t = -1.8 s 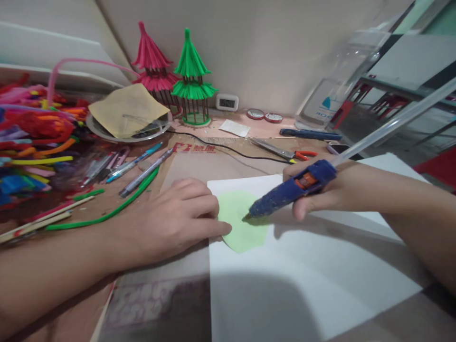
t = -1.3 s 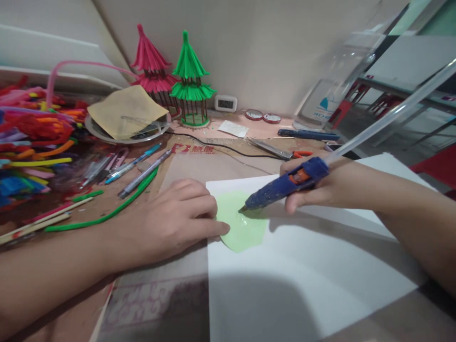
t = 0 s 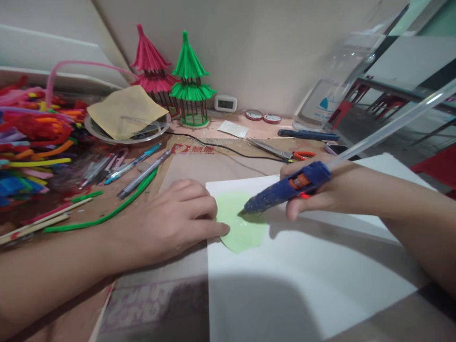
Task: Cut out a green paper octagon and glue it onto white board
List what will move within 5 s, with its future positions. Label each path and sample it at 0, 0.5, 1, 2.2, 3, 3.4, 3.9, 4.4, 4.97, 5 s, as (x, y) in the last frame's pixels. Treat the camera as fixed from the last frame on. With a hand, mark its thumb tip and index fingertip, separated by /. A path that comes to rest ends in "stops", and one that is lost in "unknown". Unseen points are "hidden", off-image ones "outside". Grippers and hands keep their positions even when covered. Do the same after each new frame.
blue hot glue gun: (291, 186) (279, 90) (243, 112) stops
green paper octagon: (241, 221) (238, 220) (220, 205) (237, 215) (233, 208) stops
left hand: (213, 226)/(227, 230) (210, 221)/(226, 224) (210, 180)/(211, 173) (220, 189)/(219, 189) (216, 185)/(219, 181) (216, 186)/(220, 181) (216, 187)/(221, 185) (222, 199)/(228, 195) (222, 215)/(225, 190) (222, 214)/(223, 185)
right hand: (280, 219)/(293, 205) (265, 105)/(266, 107) (243, 124)/(248, 124) (248, 187)/(259, 200) (245, 184)/(256, 195) (245, 184)/(256, 195) (246, 185)/(252, 189) (251, 204)/(233, 205) (255, 199)/(245, 205) (254, 194)/(244, 195)

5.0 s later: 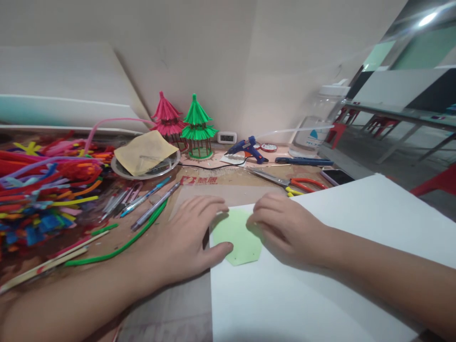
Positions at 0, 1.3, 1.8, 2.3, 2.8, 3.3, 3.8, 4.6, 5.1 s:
green paper octagon: (237, 237) (242, 248) (234, 255) stops
white foam board: (328, 277) (340, 277) (330, 271) (324, 258) (325, 270) stops
left hand: (228, 245)/(228, 215) (233, 216)/(232, 226) (225, 225)/(222, 225) (224, 224)/(219, 227) (224, 224)/(219, 226) (226, 264)/(249, 247) (225, 274)/(240, 235) (225, 300)/(237, 224) (224, 302)/(237, 224)
right hand: (257, 224)/(248, 225) (252, 204)/(249, 201) (254, 318)/(223, 242) outside/(230, 325) (266, 324)/(254, 279) (269, 318)/(266, 288) (267, 320)/(268, 287) outside/(226, 288) outside/(228, 267)

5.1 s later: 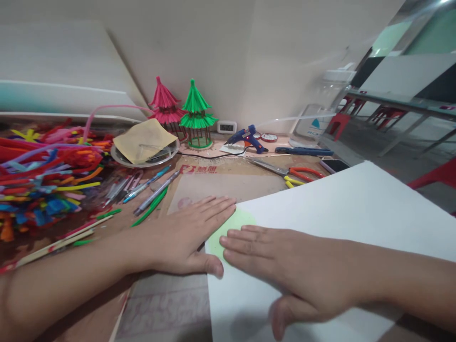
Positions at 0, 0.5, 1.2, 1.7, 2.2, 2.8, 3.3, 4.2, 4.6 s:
green paper octagon: (232, 236) (233, 237) (229, 237) (230, 233) (231, 237) (231, 234) (232, 232) (150, 120) (177, 50)
left hand: (221, 277)/(235, 209) (222, 278)/(233, 208) (222, 276)/(235, 209) (221, 276)/(234, 209) (224, 276)/(237, 210) (224, 276)/(234, 209) (232, 228)/(230, 193) (144, 117)/(166, 122) (166, 17)/(173, 51)
right hand: (265, 328)/(225, 247) (257, 292)/(230, 227) (259, 313)/(226, 247) (256, 314)/(218, 255) (259, 315)/(220, 254) (264, 326)/(227, 279) (259, 197)/(251, 189) unknown

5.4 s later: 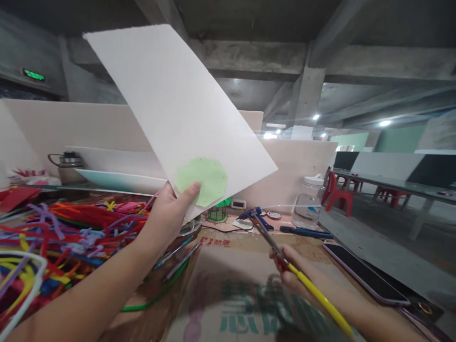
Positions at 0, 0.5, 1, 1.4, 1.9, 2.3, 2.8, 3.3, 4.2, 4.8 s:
green paper octagon: (202, 182) (219, 199) (224, 203) (228, 205) (228, 205) (226, 205) (224, 203) (226, 206) stops
white foam board: (182, 114) (218, 112) (223, 122) (226, 122) (224, 123) (227, 123) (222, 128) (224, 126) (220, 126) (234, 124)
left hand: (205, 181)/(202, 173) (220, 196)/(215, 187) (225, 203)/(220, 193) (228, 206)/(225, 198) (228, 206)/(225, 197) (223, 204)/(217, 192) (224, 203)/(219, 192) (226, 206)/(220, 196) (225, 207)/(220, 195) (232, 206)/(225, 196)
right hand: (281, 274)/(272, 260) (282, 279)/(266, 269) (282, 279)/(264, 263) (286, 277)/(267, 265) (283, 271)/(266, 264) (289, 283)/(264, 267) (290, 282)/(267, 270) (284, 274)/(264, 266) (278, 276)/(264, 264) (287, 287)/(262, 269)

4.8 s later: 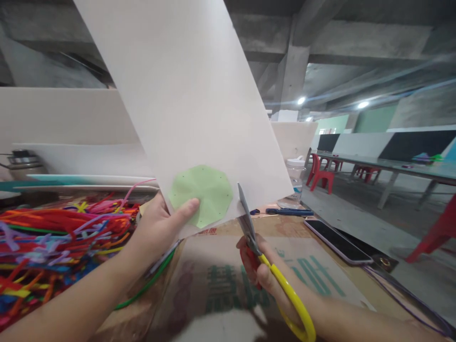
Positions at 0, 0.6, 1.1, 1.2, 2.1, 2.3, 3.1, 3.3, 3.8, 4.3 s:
green paper octagon: (202, 196) (187, 184) (199, 194) (200, 195) (205, 198) (206, 198) (204, 198) (211, 206) (213, 208) (214, 209)
white foam board: (191, 100) (166, 107) (185, 101) (186, 101) (187, 103) (187, 104) (191, 101) (207, 102) (204, 103) (203, 104)
scissors with red and yellow handles: (254, 245) (254, 252) (256, 246) (256, 245) (260, 241) (260, 241) (256, 243) (260, 244) (265, 242) (265, 241)
left hand: (202, 196)/(199, 186) (193, 186)/(190, 179) (195, 195)/(191, 186) (197, 197)/(195, 185) (204, 199)/(204, 191) (204, 199)/(203, 191) (205, 199)/(203, 190) (210, 206)/(209, 196) (215, 210)/(213, 201) (216, 211)/(214, 204)
right hand: (260, 269)/(240, 254) (258, 276)/(240, 257) (260, 267)/(243, 257) (261, 267)/(243, 257) (263, 260)/(247, 252) (260, 259)/(246, 250) (262, 263)/(242, 256) (268, 263)/(245, 255) (267, 259)/(250, 253) (261, 258)/(248, 251)

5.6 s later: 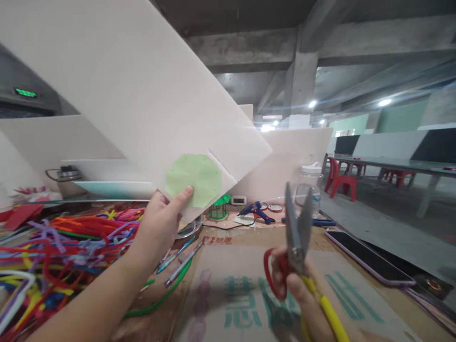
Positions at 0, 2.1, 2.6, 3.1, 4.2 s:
green paper octagon: (194, 181) (220, 204) (219, 200) (194, 179) (208, 196)
white foam board: (142, 90) (317, 136) (321, 129) (284, 110) (250, 113)
scissors with red and yellow handles: hidden (323, 258) (321, 250) (316, 201) (272, 268)
left hand: (196, 184)/(192, 178) (212, 195)/(212, 190) (230, 214)/(228, 211) (205, 191)/(205, 186) (220, 207)/(223, 208)

